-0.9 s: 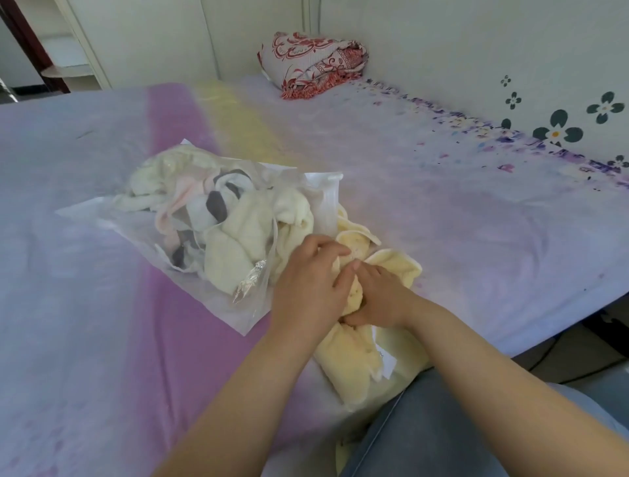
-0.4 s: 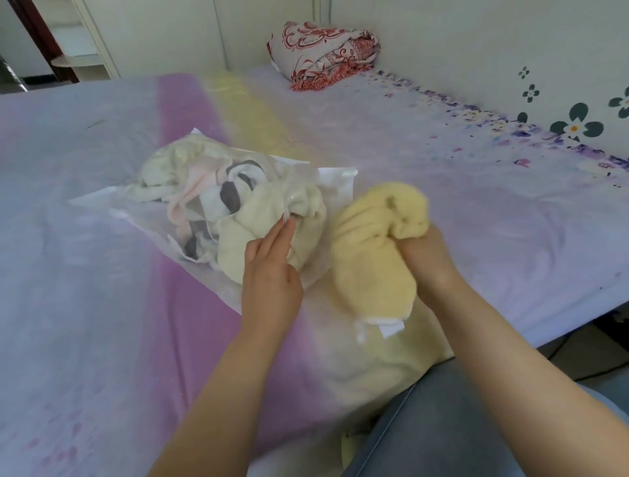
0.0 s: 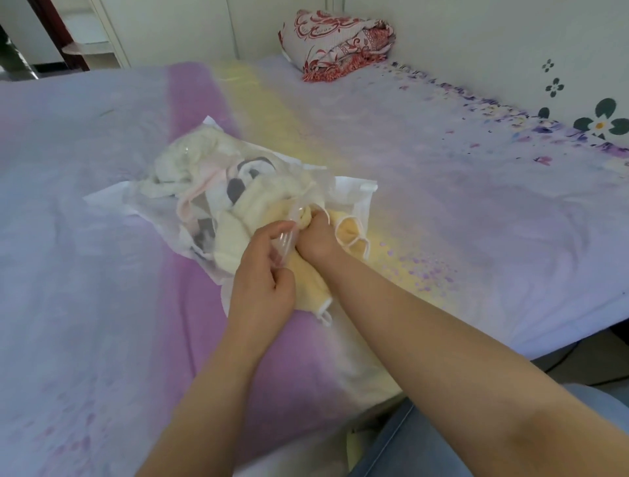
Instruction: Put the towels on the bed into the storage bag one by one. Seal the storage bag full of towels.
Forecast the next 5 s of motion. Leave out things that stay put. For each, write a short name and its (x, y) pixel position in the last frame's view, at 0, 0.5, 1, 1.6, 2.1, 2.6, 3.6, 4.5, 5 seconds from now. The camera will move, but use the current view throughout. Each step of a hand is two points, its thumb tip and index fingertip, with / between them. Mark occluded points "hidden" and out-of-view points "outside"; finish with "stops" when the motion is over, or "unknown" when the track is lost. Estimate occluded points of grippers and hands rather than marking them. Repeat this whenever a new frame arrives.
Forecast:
yellow towel: (319, 261) (314, 273) (243, 231) (236, 262) stops
clear plastic storage bag: (239, 202) (239, 209) (237, 207) (235, 204) (243, 200) (255, 212) (259, 225) (263, 225) (265, 226)
left hand: (277, 272)/(292, 220) (286, 240)/(295, 211) (270, 256)/(298, 253) (309, 279)/(317, 253) (313, 294)/(328, 258) (225, 285)/(242, 277) (380, 279)/(389, 309) (320, 287)/(333, 302) (308, 286)/(316, 303)
right hand: (287, 226)/(293, 216) (304, 310)/(310, 247) (273, 257)/(277, 246) (294, 223)/(291, 237) (344, 216)/(386, 208) (338, 274)/(337, 275) (374, 273)/(387, 300) (383, 267)/(403, 293) (320, 271)/(315, 301)

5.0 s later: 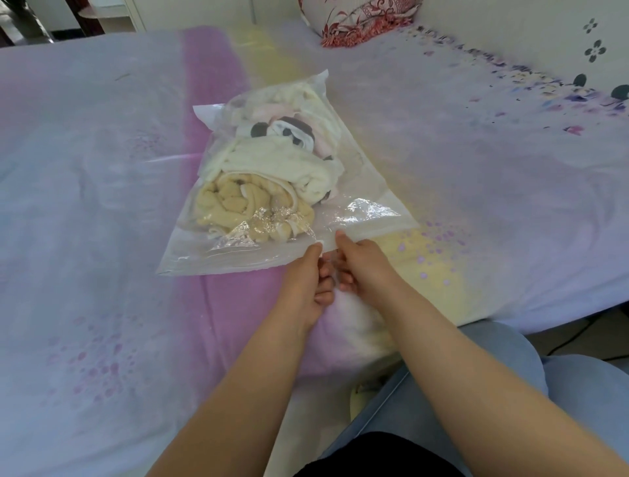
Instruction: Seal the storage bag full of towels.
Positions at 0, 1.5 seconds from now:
left hand: (320, 244)/(327, 258) (281, 260)/(279, 267)
right hand: (333, 228)/(327, 258) (304, 248)/(306, 273)

